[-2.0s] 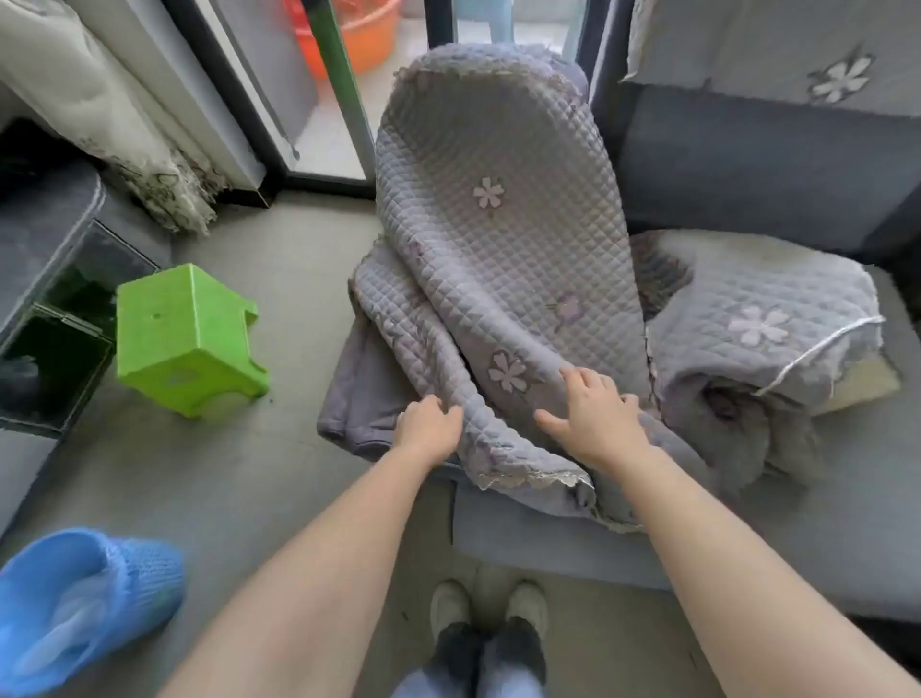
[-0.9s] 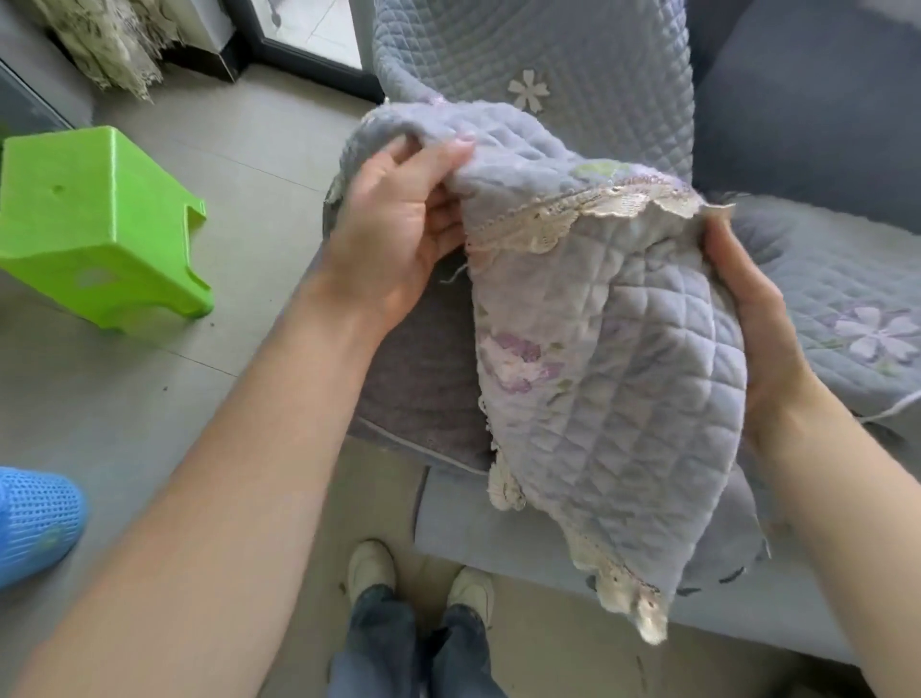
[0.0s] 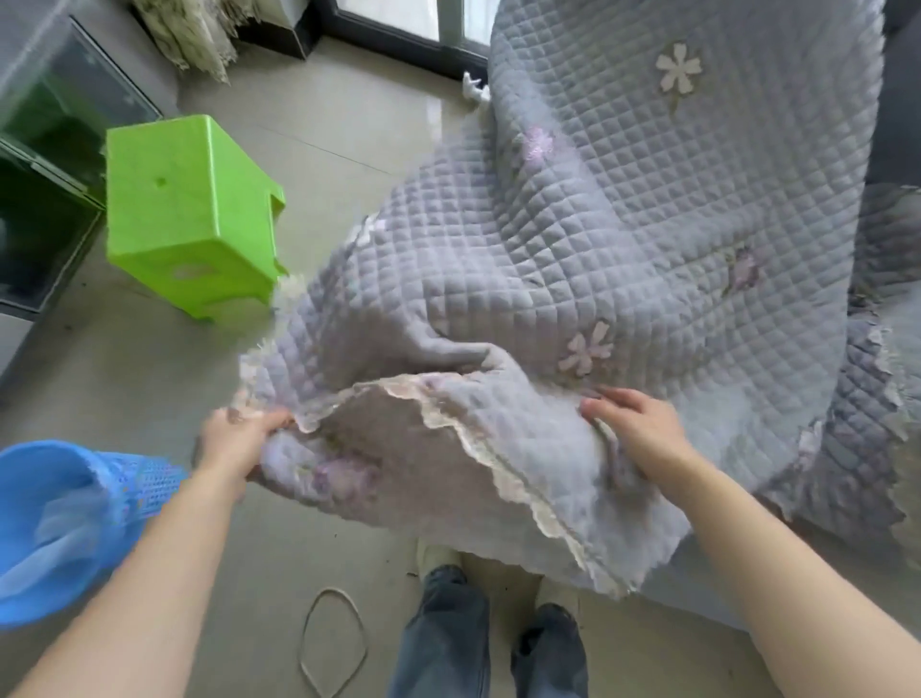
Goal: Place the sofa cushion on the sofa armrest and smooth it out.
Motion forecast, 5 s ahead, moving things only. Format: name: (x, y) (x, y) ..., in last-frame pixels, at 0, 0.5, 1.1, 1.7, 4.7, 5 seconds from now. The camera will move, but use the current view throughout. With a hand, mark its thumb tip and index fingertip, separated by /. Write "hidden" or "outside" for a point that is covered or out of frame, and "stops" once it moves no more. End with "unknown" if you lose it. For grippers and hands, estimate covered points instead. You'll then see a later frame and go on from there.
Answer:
grey quilted floral sofa cushion cover: (590, 273) (600, 266) (635, 291) (646, 271) (560, 367) (564, 370)
left hand: (293, 418)/(282, 418) (422, 391)/(421, 409) (521, 334)/(481, 303) (555, 226)/(548, 231) (543, 522)/(552, 528) (513, 528)/(504, 529)
right hand: (582, 401)/(593, 394) (592, 395)/(596, 397) (669, 399)/(680, 427) (739, 282)/(754, 303) (652, 472)/(653, 493) (648, 482)/(642, 492)

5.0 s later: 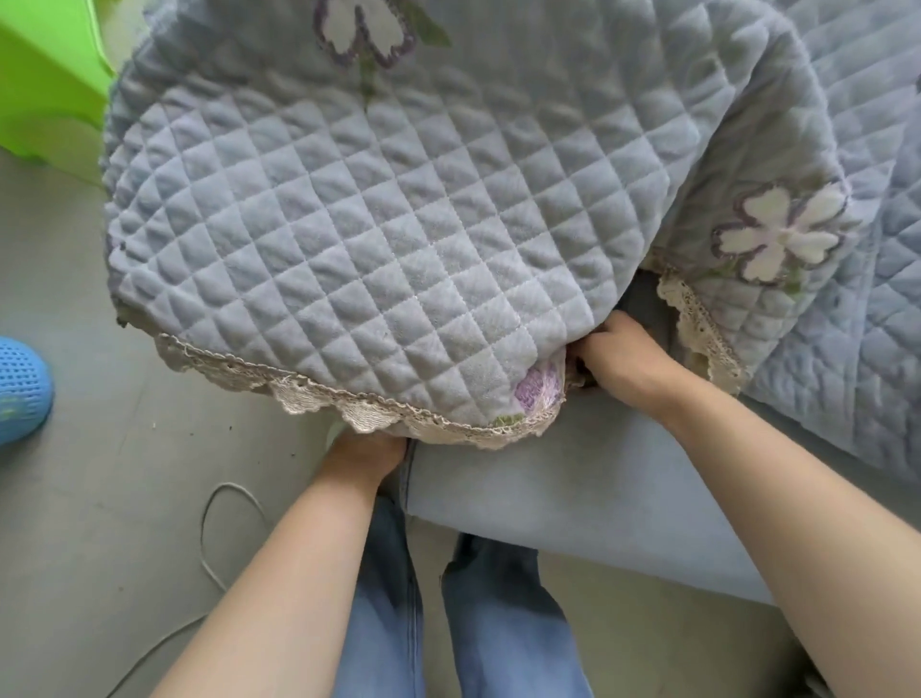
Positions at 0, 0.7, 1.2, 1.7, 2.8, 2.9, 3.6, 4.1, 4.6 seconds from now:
grey quilted floral sofa cushion cover: (453, 165) (462, 134) outside outside outside outside outside outside outside
left hand: (385, 412)/(383, 416) (360, 350)/(375, 339) (233, 103)/(186, 102) outside outside outside outside outside outside
right hand: (573, 342)/(560, 355) (578, 288)/(571, 298) (654, 91)/(613, 166) outside/(661, 24) outside outside outside outside outside

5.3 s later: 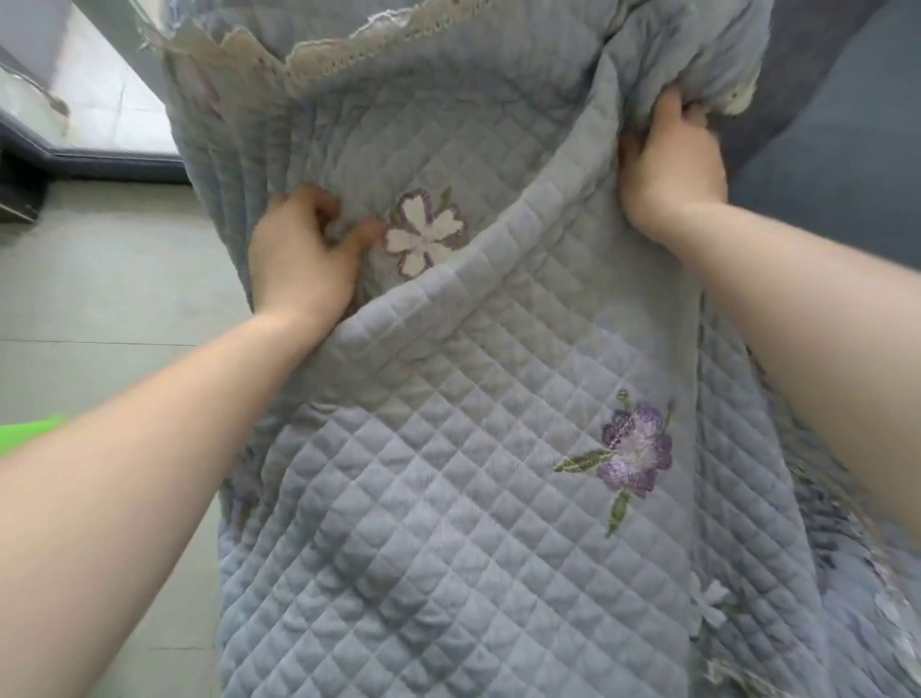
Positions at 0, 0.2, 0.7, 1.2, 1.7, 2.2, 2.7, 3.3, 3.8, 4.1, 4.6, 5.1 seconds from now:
grey quilted floral sofa cushion cover: (482, 374) (480, 343) (499, 358) (543, 354) (545, 348) (532, 356) (521, 368) (533, 372) (527, 359) (502, 363) (507, 373) (515, 368)
left hand: (379, 218)/(339, 211) (284, 121)/(270, 135) (392, 189)/(357, 157) (508, 214)/(490, 155) (508, 215)/(487, 154) (508, 215)/(487, 154) stops
right hand: (633, 132)/(665, 87) (659, 92)/(677, 71) (683, 137)/(684, 133) (751, 320)/(768, 320) (692, 347)/(732, 334) (661, 375)/(648, 370) (662, 403)/(628, 407) (660, 467)/(678, 503) (678, 388)/(662, 364) (639, 353)/(630, 366) (631, 366)/(631, 360) (657, 378)/(667, 394)

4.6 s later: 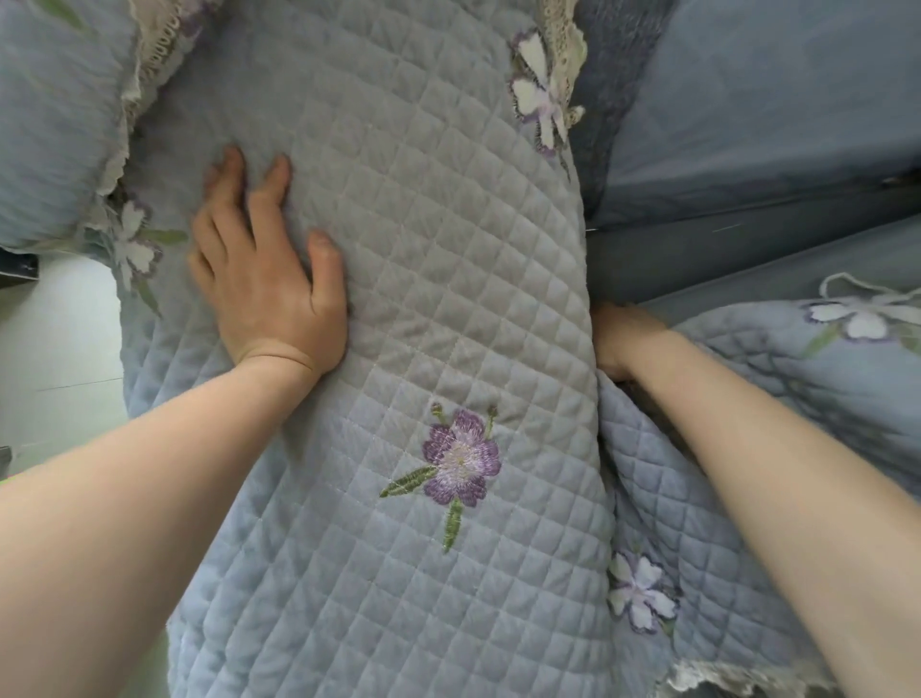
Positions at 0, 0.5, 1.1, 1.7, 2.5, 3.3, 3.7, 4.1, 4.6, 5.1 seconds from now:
grey quilted floral sofa cushion cover: (396, 389) (392, 387) (390, 388) (371, 381) (232, 253) (327, 136) (300, 85) (303, 131) (244, 112) (266, 118)
left hand: (317, 229)/(273, 163) (319, 227)/(277, 165) (319, 224)/(276, 161) (323, 231)/(288, 163) outside outside outside outside outside outside/(151, 46)
right hand: (570, 341)/(578, 330) (589, 357)/(607, 372) (595, 410)/(586, 408) (480, 292)/(551, 240) outside outside outside outside outside outside

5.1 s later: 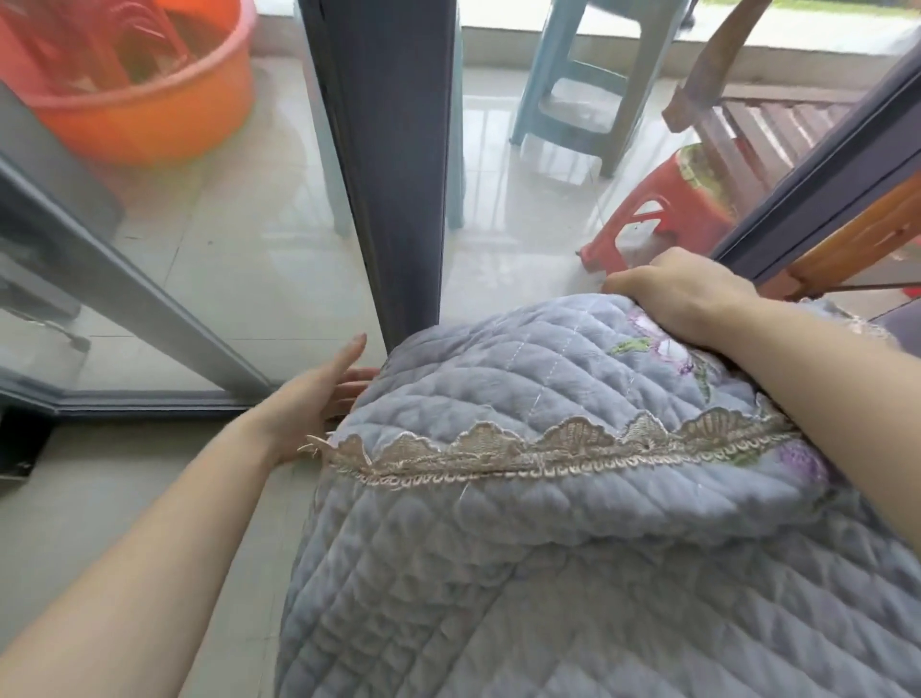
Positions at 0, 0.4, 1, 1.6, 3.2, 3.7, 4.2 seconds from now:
grey quilted floral sofa cushion cover: (576, 554) (598, 561) (619, 530) (648, 529) (575, 579) (541, 564) (577, 583)
left hand: (379, 348)/(393, 387) (409, 347)/(401, 358) (464, 273)/(481, 289) (653, 280)/(599, 301) (409, 446)/(412, 459) unknown
right hand: (594, 284)/(628, 307) (611, 289)/(626, 304) (728, 291)/(758, 305) (722, 289)/(748, 287) (499, 272)/(531, 314) (432, 304)/(486, 342) (433, 310)/(489, 337)

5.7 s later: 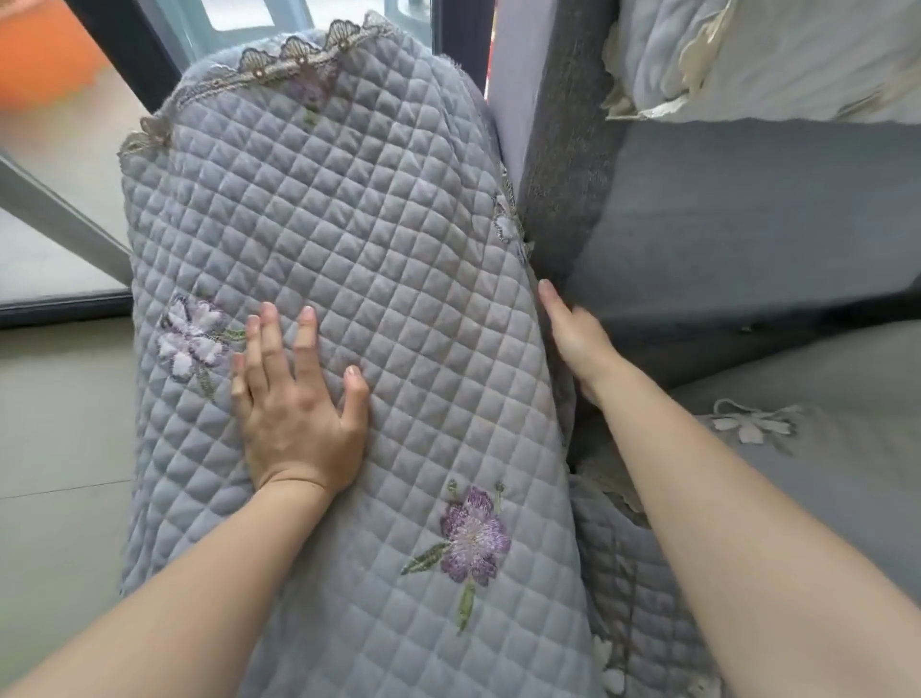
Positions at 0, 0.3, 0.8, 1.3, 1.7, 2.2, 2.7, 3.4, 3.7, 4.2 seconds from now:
grey quilted floral sofa cushion cover: (374, 389) (378, 386) (374, 386) (362, 386) (372, 339) (367, 317) (363, 310) (354, 325) (356, 363) (372, 423)
left hand: (347, 367)/(302, 311) (348, 363)/(302, 309) (348, 365)/(300, 309) (349, 365)/(303, 314) (265, 183)/(232, 176) (264, 187)/(232, 178) (264, 188)/(212, 152) (266, 186)/(213, 152) (282, 184)/(211, 145) (422, 347)/(377, 280)
right hand: (534, 283)/(548, 312) (545, 290)/(552, 302) (517, 240)/(511, 273) (393, 132)/(439, 99) (442, 54)/(463, 78) (444, 43)/(458, 48) (469, 62)/(469, 65) (458, 165)/(502, 143) (494, 262)/(516, 245) (537, 423)/(520, 423)

